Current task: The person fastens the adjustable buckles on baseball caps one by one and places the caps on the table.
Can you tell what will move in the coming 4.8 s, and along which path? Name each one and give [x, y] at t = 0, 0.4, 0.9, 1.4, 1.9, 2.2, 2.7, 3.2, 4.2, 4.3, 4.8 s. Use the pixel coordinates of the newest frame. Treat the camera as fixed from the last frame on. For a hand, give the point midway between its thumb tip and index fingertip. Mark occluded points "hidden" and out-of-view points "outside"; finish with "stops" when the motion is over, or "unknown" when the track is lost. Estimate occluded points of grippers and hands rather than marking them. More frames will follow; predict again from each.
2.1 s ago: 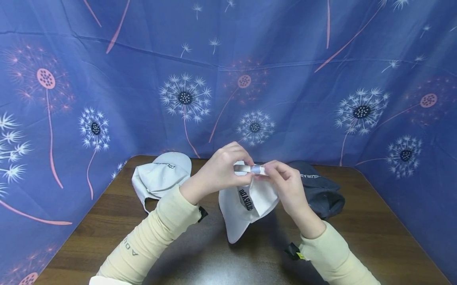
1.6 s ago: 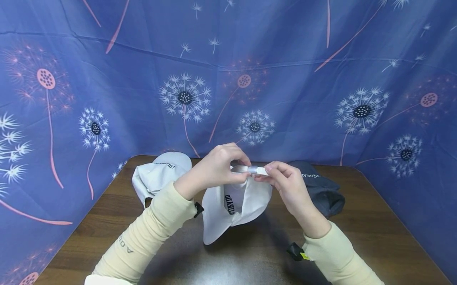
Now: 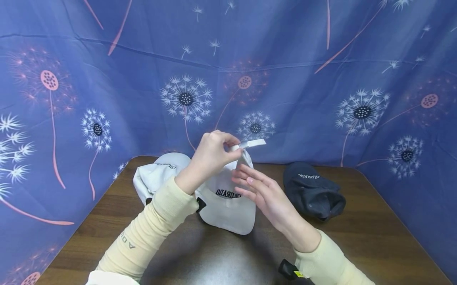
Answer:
white baseball cap: [228, 196] [230, 194] [240, 196] [239, 199] [240, 198] [240, 197] [244, 195] [239, 195] [237, 193] [238, 191] [239, 177]
left hand: [244, 148] [247, 149] [254, 155] [259, 166] [260, 174] [263, 177] [245, 179] [219, 175] [220, 185] [220, 183] [220, 169]
right hand: [247, 173] [255, 163] [259, 160] [262, 167] [262, 170] [263, 170] [268, 173] [270, 177] [273, 180] [274, 180] [278, 185]

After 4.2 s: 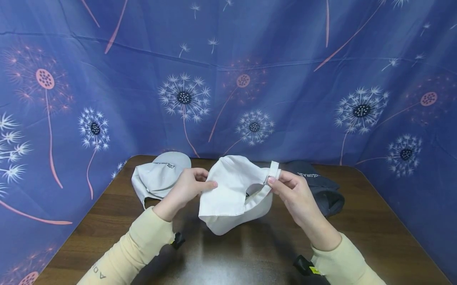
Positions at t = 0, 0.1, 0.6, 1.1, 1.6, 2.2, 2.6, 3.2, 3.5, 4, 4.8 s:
white baseball cap: [236, 192] [236, 190] [237, 176] [237, 164] [242, 169] [248, 172] [252, 171] [256, 178] stops
left hand: [219, 184] [218, 182] [218, 169] [219, 156] [227, 155] [241, 159] [246, 159] [248, 168] [250, 175] [249, 184] [243, 184]
right hand: [271, 179] [272, 179] [276, 184] [285, 185] [279, 164] [273, 166] [276, 167] [278, 174] [279, 179] [279, 186] [273, 188]

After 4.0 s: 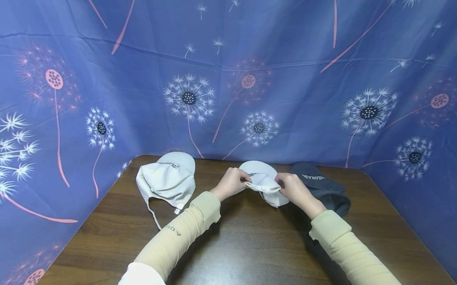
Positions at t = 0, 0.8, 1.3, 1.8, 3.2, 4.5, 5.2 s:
white baseball cap: [166, 180] [166, 180] [166, 180] [166, 180] [166, 180] [175, 185] [175, 185]
left hand: [254, 185] [247, 185] [223, 177] [192, 176] [148, 173] [151, 171] [152, 168]
right hand: [284, 188] [277, 190] [267, 185] [258, 185] [216, 198] [198, 197] [200, 194]

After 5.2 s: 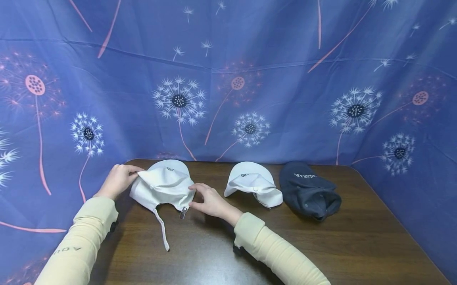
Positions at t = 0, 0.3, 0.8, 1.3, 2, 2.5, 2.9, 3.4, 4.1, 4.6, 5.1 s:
white baseball cap: [163, 186] [164, 186] [166, 185] [172, 182] [185, 179] [201, 178] [214, 181] [227, 186] [235, 193] [239, 193] [240, 193]
left hand: [143, 172] [144, 169] [149, 162] [158, 157] [168, 154] [179, 158] [190, 165] [203, 173] [215, 182] stops
right hand: [192, 197] [193, 194] [192, 192] [193, 190] [213, 183] [231, 177] [246, 174] [260, 176] [267, 183] stops

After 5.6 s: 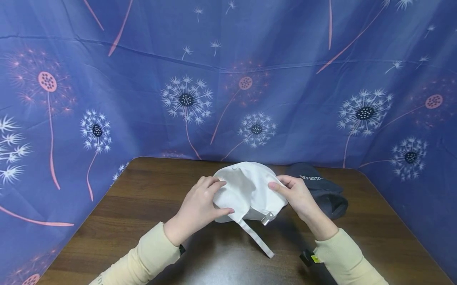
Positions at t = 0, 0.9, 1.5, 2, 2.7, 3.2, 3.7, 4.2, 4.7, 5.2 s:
white baseball cap: [247, 192] [246, 194] [245, 196] [243, 196] [242, 196] [241, 195] [241, 196] [242, 198] [242, 197] [240, 201]
left hand: [233, 199] [228, 200] [227, 191] [225, 180] [225, 179] [225, 179] [222, 184] [224, 189] [237, 182] [261, 179]
right hand: [274, 185] [275, 184] [275, 185] [281, 180] [269, 198] [272, 193] [278, 186] [282, 183] [280, 181] [275, 184]

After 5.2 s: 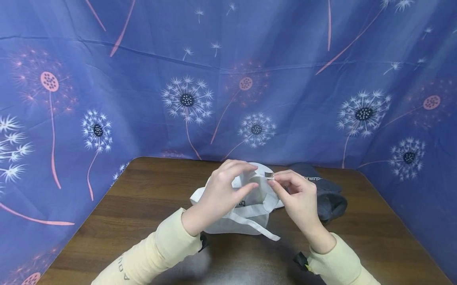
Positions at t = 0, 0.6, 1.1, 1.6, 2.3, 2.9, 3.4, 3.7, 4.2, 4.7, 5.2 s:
white baseball cap: [241, 199] [241, 201] [240, 202] [239, 202] [240, 204] [241, 205] [244, 207] [245, 209] stops
left hand: [261, 178] [265, 181] [265, 181] [265, 184] [263, 186] [262, 186] [264, 192] [265, 195] [262, 193] [239, 210] [233, 224]
right hand: [276, 183] [273, 185] [272, 179] [273, 177] [269, 188] [269, 192] [272, 196] [273, 195] [273, 194] [275, 188] [278, 185]

